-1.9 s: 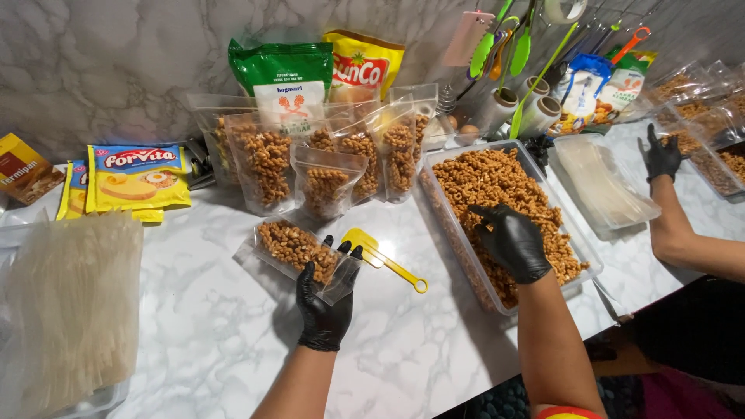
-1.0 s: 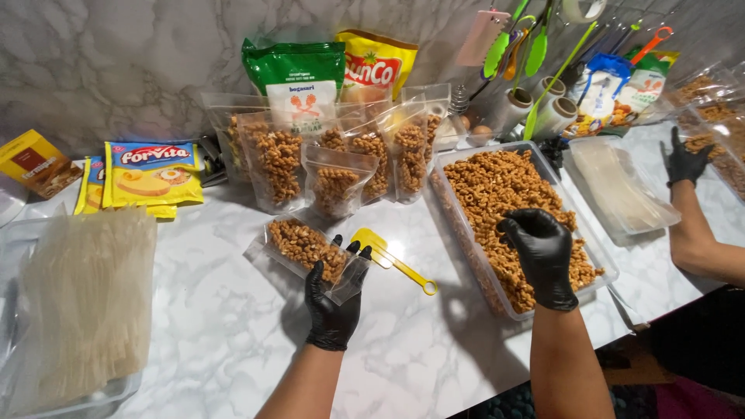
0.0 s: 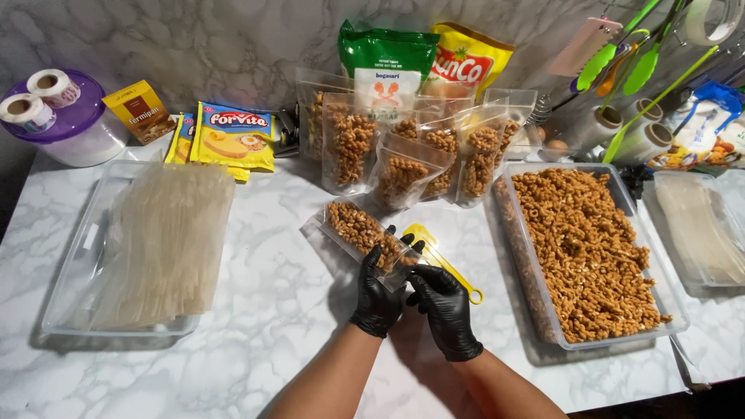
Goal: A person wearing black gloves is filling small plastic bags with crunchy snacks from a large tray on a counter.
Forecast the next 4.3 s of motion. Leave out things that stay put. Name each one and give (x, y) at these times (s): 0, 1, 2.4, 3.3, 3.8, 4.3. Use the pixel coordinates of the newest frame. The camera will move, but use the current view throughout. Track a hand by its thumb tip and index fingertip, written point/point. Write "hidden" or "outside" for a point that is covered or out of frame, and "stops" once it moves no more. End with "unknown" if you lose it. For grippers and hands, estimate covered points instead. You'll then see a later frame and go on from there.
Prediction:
clear zip pouch of snacks: (362, 239) (364, 238) (377, 247) (435, 276) (418, 299) (406, 329)
left hand: (376, 248)/(391, 231) (374, 247)/(393, 229) (372, 251)/(399, 234) (439, 297)/(386, 228) (445, 279)/(433, 263) (421, 270)/(419, 267)
right hand: (415, 278)/(414, 270) (409, 304)/(407, 269) (415, 282)/(411, 277) (454, 268)/(476, 232) (422, 265)/(431, 247) (418, 269)/(427, 251)

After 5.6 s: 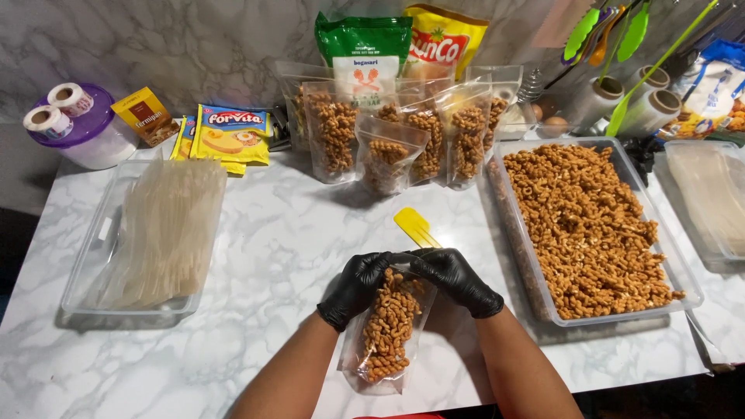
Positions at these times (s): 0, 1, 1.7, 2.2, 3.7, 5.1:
clear zip pouch of snacks: (390, 325) (394, 324) (396, 320) (400, 324) (400, 320) (407, 308)
left hand: (404, 250)/(410, 274) (397, 265)/(393, 271) (387, 262)/(388, 264) (392, 270)/(396, 271) (398, 267)/(398, 266) (388, 258)/(391, 259)
right hand: (403, 267)/(407, 278) (409, 273)/(415, 276) (412, 272)/(418, 271) (414, 276)/(420, 273) (404, 268)/(404, 250) (425, 250)/(429, 223)

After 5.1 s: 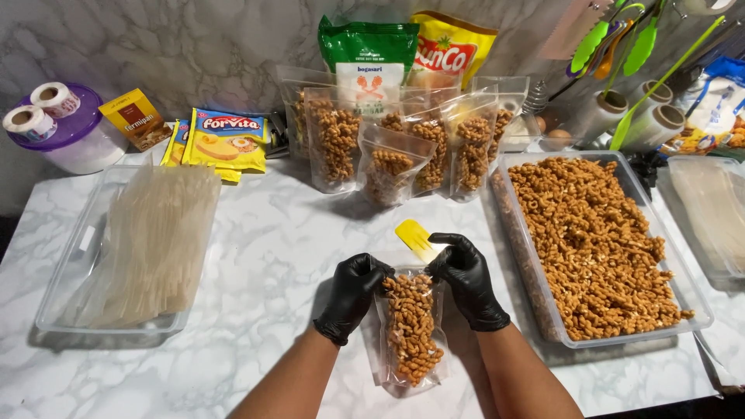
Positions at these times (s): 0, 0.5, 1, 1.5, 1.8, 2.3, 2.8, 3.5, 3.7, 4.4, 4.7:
clear zip pouch of snacks: (410, 327) (408, 336) (409, 332) (395, 297) (411, 280) (409, 271) (416, 273) (438, 257) (448, 270) (443, 319) (419, 289)
left hand: (390, 273)/(394, 274) (400, 278)/(400, 280) (396, 271)/(392, 279) (372, 242)/(368, 254) (401, 270)/(392, 268) (387, 266)/(389, 278) (396, 279)/(388, 296) (407, 279)/(412, 286) (411, 282)/(414, 283) (414, 299)/(415, 308) (406, 278)/(402, 267)
right hand: (429, 265)/(433, 236) (410, 274)/(417, 243) (410, 274)/(417, 243) (413, 257)/(413, 258) (441, 247)/(435, 257) (435, 256)/(429, 273) (448, 268)/(453, 259) (480, 260)/(464, 279) (476, 263)/(462, 278) (443, 243)/(433, 244) (436, 258)/(421, 254)

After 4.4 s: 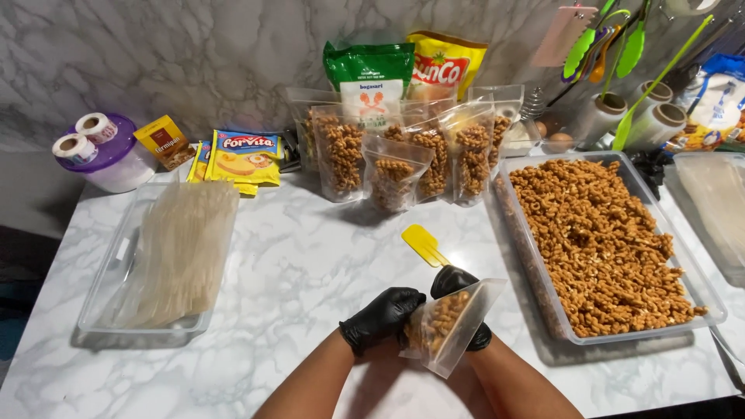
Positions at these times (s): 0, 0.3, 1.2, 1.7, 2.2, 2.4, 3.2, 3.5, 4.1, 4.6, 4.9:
clear zip pouch of snacks: (448, 324) (424, 295) (394, 277) (426, 285) (413, 259) (405, 257) (401, 254) (402, 258) (480, 221) (456, 188) (453, 184)
left hand: (421, 305)/(422, 314) (411, 285)/(408, 274) (400, 282)/(402, 277) (410, 295)/(407, 296) (410, 281)/(388, 251) (406, 286)/(364, 245) (400, 277)/(387, 250) (378, 287)/(373, 285) (374, 269)/(373, 249) stops
right hand: (444, 249)/(434, 250) (437, 264)/(423, 260) (416, 273)/(411, 262) (441, 276)/(437, 260) (444, 266)/(438, 266) (424, 280)/(428, 280) (402, 288)/(407, 252) (412, 277)/(417, 265) (484, 242)/(483, 242) (474, 200)/(477, 201) (466, 198)/(470, 202)

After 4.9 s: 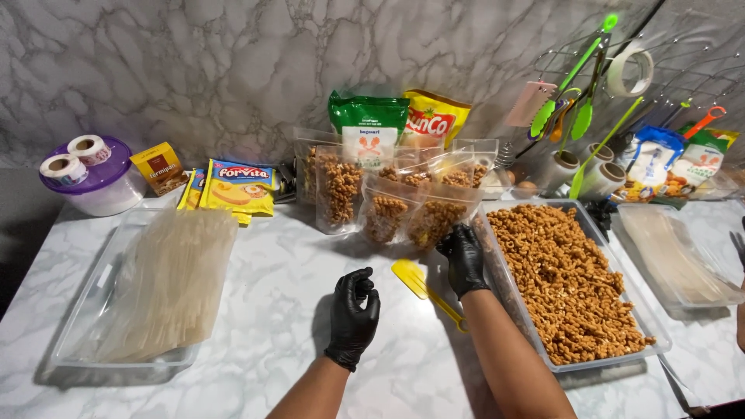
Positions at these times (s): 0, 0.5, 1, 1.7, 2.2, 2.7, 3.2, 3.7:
right hand: (451, 231)/(455, 234) (459, 229)/(459, 234) (454, 231)/(458, 236) (448, 234)/(452, 238) (444, 232)/(448, 236) (444, 229)/(448, 232) (442, 230)/(446, 224) (456, 235)/(463, 220)

